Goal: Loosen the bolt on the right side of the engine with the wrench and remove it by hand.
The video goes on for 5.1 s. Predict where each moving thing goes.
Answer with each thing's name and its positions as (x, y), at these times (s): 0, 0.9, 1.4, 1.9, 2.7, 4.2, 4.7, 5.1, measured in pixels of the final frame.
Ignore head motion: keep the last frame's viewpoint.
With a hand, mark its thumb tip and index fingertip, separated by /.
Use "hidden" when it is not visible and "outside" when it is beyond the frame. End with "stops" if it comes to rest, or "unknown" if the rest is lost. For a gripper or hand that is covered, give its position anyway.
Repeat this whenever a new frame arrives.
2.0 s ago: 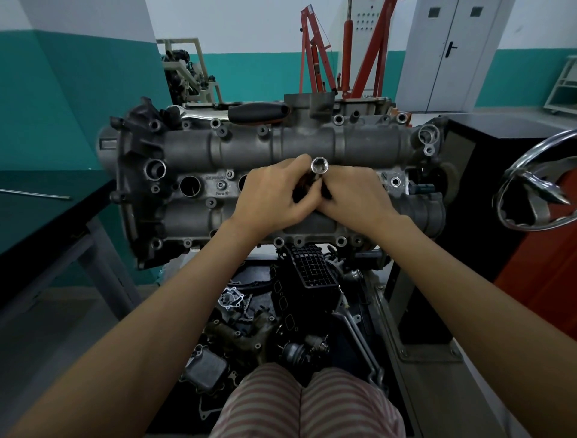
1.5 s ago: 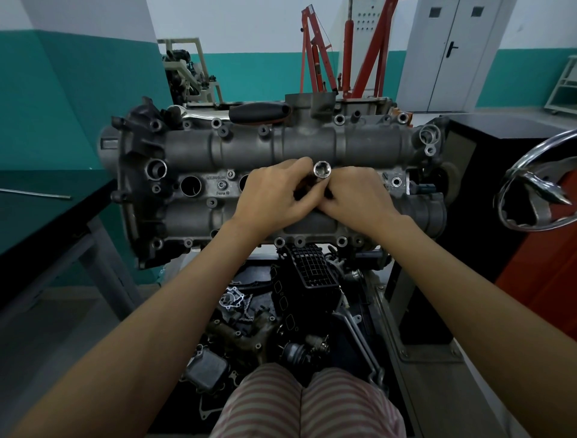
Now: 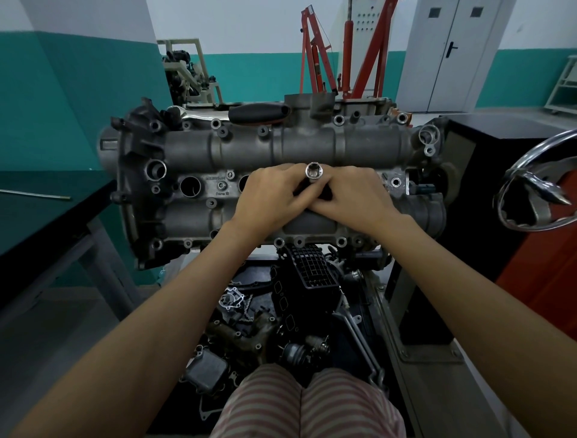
right hand: (301, 189)/(310, 178) (303, 190)/(319, 179) (304, 189)/(321, 184) (310, 185)/(320, 183) (306, 187)/(319, 180) (306, 187)/(314, 180) (306, 185)/(313, 179) (310, 186)/(322, 190)

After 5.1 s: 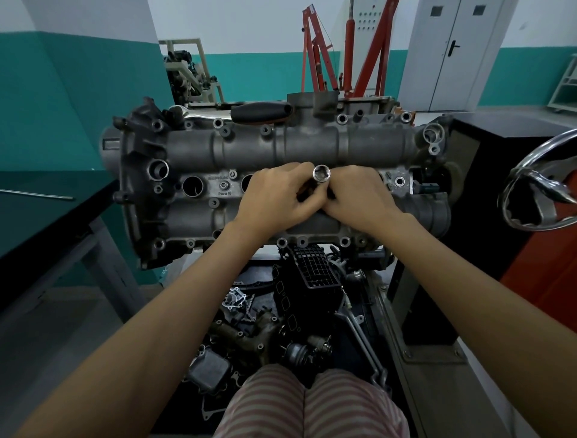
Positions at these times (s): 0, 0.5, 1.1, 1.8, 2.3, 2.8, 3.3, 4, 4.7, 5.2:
right hand: (313, 185)/(325, 189) (316, 188)/(326, 190) (309, 188)/(322, 177) (313, 185)/(329, 193) (310, 188)/(323, 187) (307, 187)/(326, 193) (305, 187)/(322, 191) (308, 187)/(319, 179) (309, 186)/(326, 192) (307, 185)/(324, 193)

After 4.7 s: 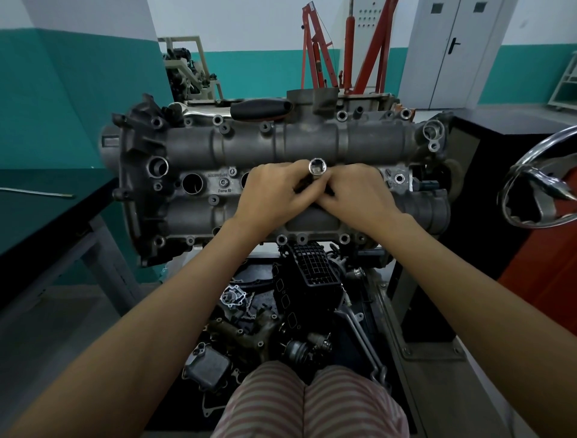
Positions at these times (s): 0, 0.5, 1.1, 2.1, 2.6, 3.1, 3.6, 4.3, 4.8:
right hand: (309, 183)/(325, 189) (307, 183)/(323, 191) (311, 182)/(322, 184) (307, 181)/(320, 183) (306, 181)/(317, 173) (304, 182)/(313, 176) (302, 184)/(313, 179) (305, 179)/(311, 172) (302, 185)/(321, 187)

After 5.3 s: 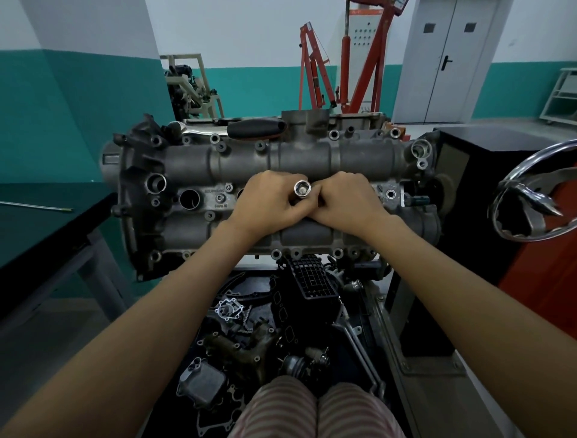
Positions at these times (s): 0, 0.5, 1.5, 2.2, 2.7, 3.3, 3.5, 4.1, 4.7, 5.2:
chrome socket extension bar: (302, 189) (312, 185) (308, 182) (307, 188) (313, 184) (313, 182) (305, 184) (303, 182) (308, 189) (310, 184)
right hand: (299, 195)/(316, 204) (300, 199)/(310, 196) (299, 195)/(309, 200) (296, 198)/(309, 193) (300, 196)/(320, 204) (300, 198)/(313, 200) (294, 200)/(307, 189) (296, 199)/(309, 189) (296, 201)/(307, 188) (300, 199)/(311, 190)

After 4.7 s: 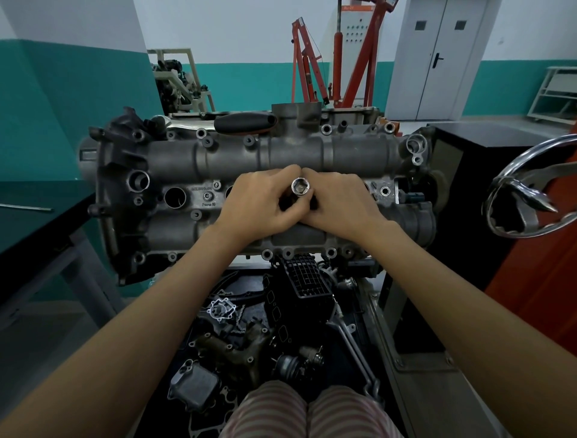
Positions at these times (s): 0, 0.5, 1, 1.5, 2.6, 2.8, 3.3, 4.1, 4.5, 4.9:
right hand: (288, 198)/(299, 185) (292, 196)/(303, 187) (291, 196)/(302, 191) (291, 197)/(304, 190) (288, 198)/(307, 193) (289, 197)/(303, 188) (290, 199)/(308, 189) (289, 194)/(300, 197) (293, 198)/(303, 185) (291, 195)/(296, 189)

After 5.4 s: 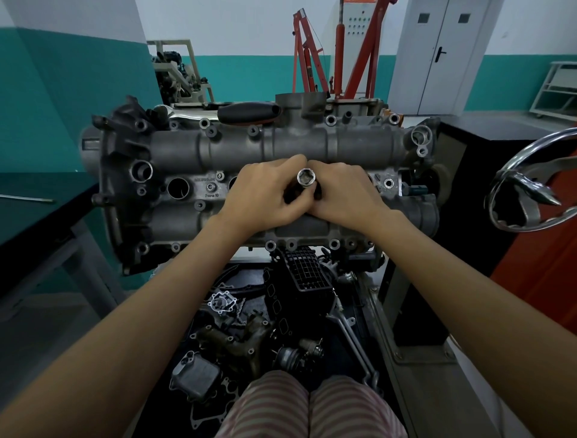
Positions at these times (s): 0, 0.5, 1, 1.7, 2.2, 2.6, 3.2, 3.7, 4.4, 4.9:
right hand: (299, 189)/(305, 177) (295, 189)/(304, 182) (297, 187)/(304, 181) (295, 186)/(308, 188) (298, 186)/(308, 180) (294, 186)/(307, 181) (296, 187)/(308, 183) (295, 189)/(311, 188) (296, 184)/(309, 178) (295, 185)/(306, 185)

